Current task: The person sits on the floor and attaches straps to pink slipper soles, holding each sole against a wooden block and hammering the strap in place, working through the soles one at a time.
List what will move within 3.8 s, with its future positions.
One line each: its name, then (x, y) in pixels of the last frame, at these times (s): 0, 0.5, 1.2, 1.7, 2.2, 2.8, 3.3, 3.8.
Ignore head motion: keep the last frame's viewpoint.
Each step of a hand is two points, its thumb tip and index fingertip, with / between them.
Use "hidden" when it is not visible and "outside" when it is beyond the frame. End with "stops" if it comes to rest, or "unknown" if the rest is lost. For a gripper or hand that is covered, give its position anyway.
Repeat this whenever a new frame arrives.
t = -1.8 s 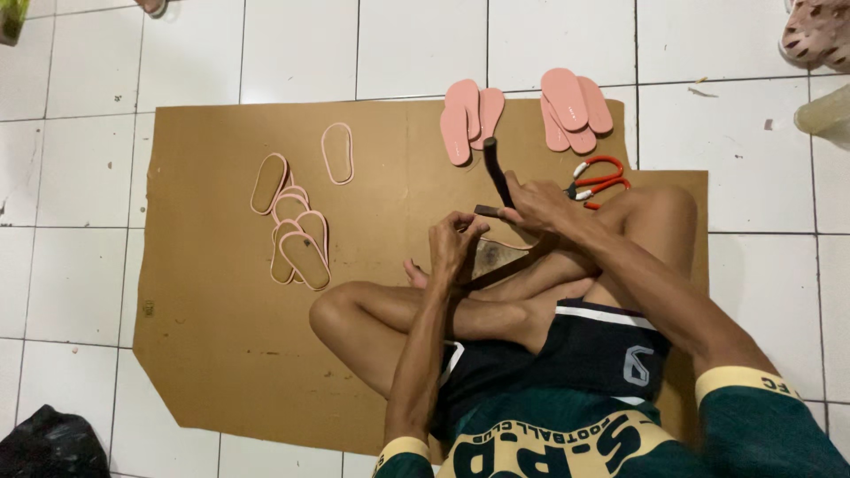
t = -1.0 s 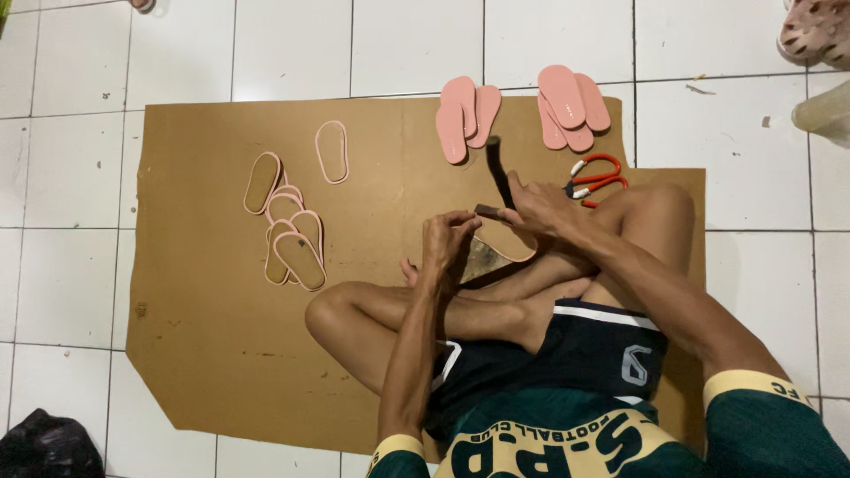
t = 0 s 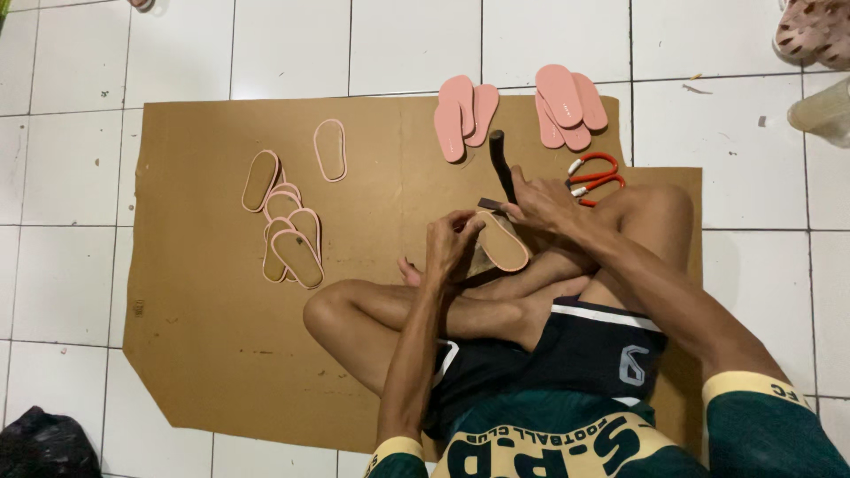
dark-handled hammer: (503, 173) (496, 187) (491, 184) (487, 175) (503, 167) (495, 174) (496, 182) (501, 173)
pink slipper sole with tan insert: (501, 242) (498, 247) (494, 247) (491, 246) (487, 242) (485, 248) stops

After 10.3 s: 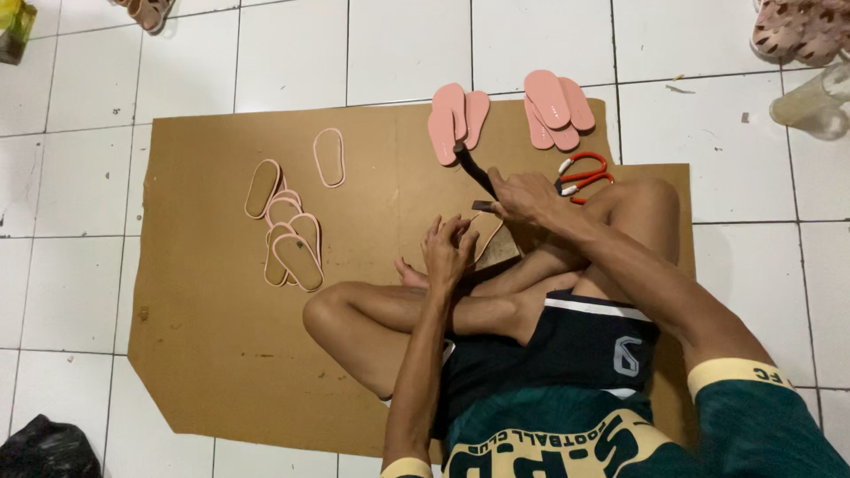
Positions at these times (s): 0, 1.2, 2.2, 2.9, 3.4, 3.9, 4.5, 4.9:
dark-handled hammer: (479, 177) (480, 183) (492, 180) (487, 215) (524, 185) (507, 205) (525, 190) (511, 203)
left hand: (478, 228)/(467, 215) (478, 226)/(465, 212) (479, 250)/(447, 233) (478, 252)/(449, 233) (467, 254)/(447, 218) (476, 256)/(450, 227) (476, 256)/(475, 230) (488, 267)/(475, 236)
right hand: (493, 208)/(498, 174) (492, 216)/(497, 177) (491, 214)/(503, 187) (494, 238)/(497, 224) (513, 217)/(527, 211) (502, 231)/(507, 229) (513, 218)/(524, 219) (507, 227)/(516, 225)

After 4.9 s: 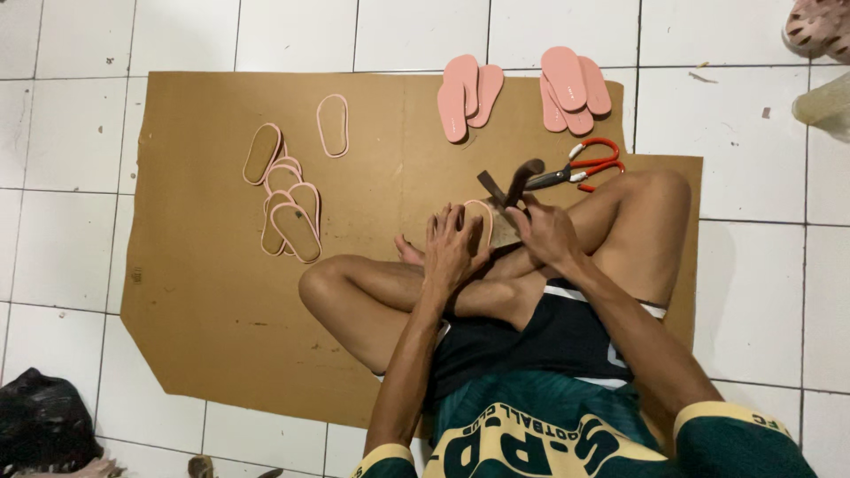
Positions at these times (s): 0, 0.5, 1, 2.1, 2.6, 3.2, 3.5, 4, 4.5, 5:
dark-handled hammer: (517, 186) (522, 187) (506, 193) (533, 195) (509, 187) (501, 204) (527, 163) (505, 200) (528, 184) (602, 194)
pink slipper sole with tan insert: (474, 232) (470, 229) (466, 225) (478, 228) (479, 232) (469, 235) (466, 229) (465, 230) (459, 231) (473, 261)
left hand: (488, 249)/(477, 217) (479, 249)/(478, 221) (477, 245)/(478, 219) (485, 242)/(478, 228) (489, 244)/(475, 228) (488, 249)/(478, 221) (482, 249)/(480, 220) (481, 249)/(481, 218) (476, 232)/(469, 214) (477, 254)/(473, 246)
right hand: (511, 210)/(520, 208) (512, 211)/(518, 211) (512, 215)/(515, 210) (523, 215)/(536, 204) (504, 213)/(512, 211) (506, 217)/(512, 210) (515, 194)/(521, 198) (507, 212)/(510, 211) (515, 215)/(520, 221) (544, 236)/(549, 232)

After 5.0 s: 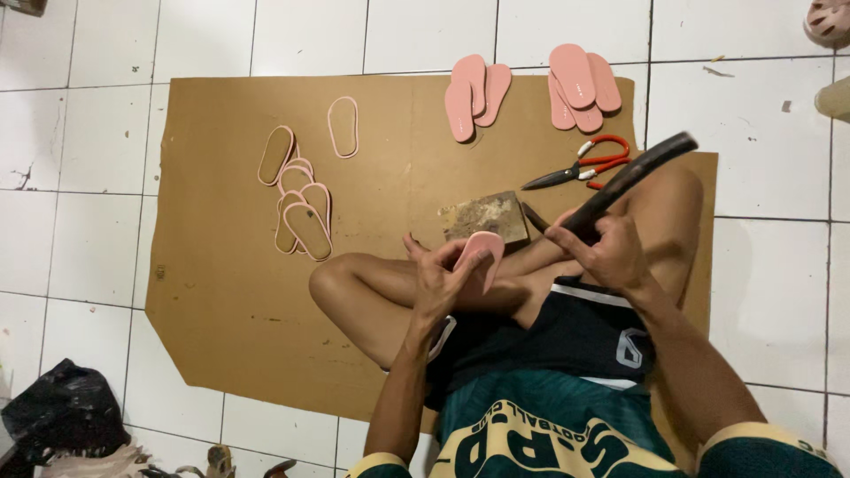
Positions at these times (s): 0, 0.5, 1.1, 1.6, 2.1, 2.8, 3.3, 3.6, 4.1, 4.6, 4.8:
dark-handled hammer: (611, 193) (586, 195) (620, 246) (654, 267) (663, 278) (678, 292) (653, 237) (607, 241) (608, 236) (589, 201) (606, 204)
pink slipper sole with tan insert: (479, 260) (482, 268) (490, 265) (502, 276) (504, 278) (512, 291) (499, 266) (491, 248) (488, 242) (512, 286) (489, 263)
left hand: (484, 253)/(480, 245) (488, 265)/(487, 257) (494, 268)/(496, 259) (506, 282)/(506, 273) (511, 286)/(510, 274) (510, 292)/(512, 285) (502, 265)/(497, 251) (484, 236)/(455, 214) (454, 230)/(451, 225) (512, 283)/(504, 260) (484, 255)/(480, 238)
right hand: (552, 234)/(558, 231) (539, 260)/(544, 247) (512, 272)/(526, 249) (523, 291)/(553, 263) (528, 288)/(559, 267) (532, 303)/(565, 281) (540, 264)/(562, 251) (516, 277)/(533, 257) (527, 254)/(540, 256) (513, 221)/(512, 232) (540, 223)/(539, 221)

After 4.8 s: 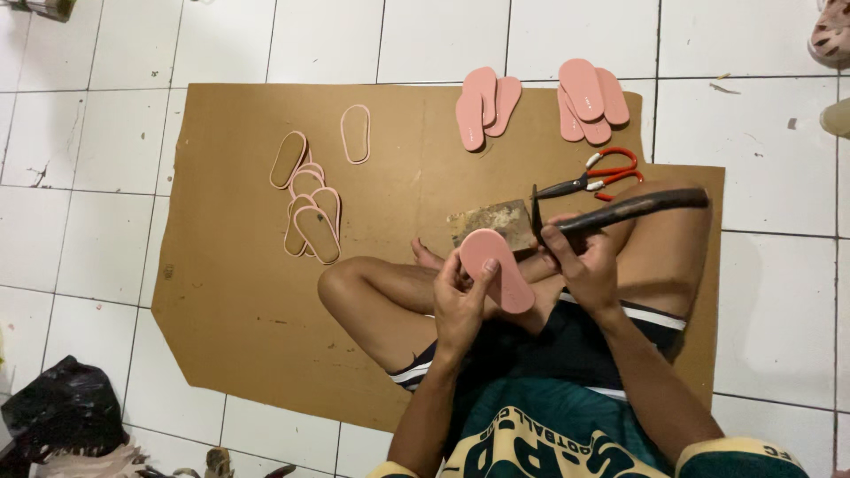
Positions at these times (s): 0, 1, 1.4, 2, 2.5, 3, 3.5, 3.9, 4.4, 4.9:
dark-handled hammer: (614, 214) (586, 229) (608, 231) (583, 230) (607, 237) (595, 231) (593, 221) (572, 181) (555, 182) (539, 160)
pink slipper sole with tan insert: (497, 270) (480, 273) (480, 118) (488, 95) stops
pink slipper sole with tan insert: (355, 134) (355, 134) (355, 134) (355, 134) (373, 131) (374, 113) (447, 183) (500, 210) stops
left hand: (492, 262)/(488, 245) (470, 243)/(485, 244) (468, 110)/(458, 107) (380, 170)/(357, 160) (394, 155)/(362, 134) (403, 139)/(396, 129) (454, 198)/(453, 191) (490, 216)/(465, 193) (491, 218)/(475, 207) (494, 215)/(492, 204)
right hand: (548, 232)/(546, 229) (526, 267)/(531, 259) (556, 247)/(559, 267) (542, 255)/(557, 262) (566, 258)/(580, 266) (553, 257)/(571, 253) (538, 252)/(548, 255) (523, 216)/(536, 207) (521, 221)/(535, 212) (524, 202)/(544, 173)

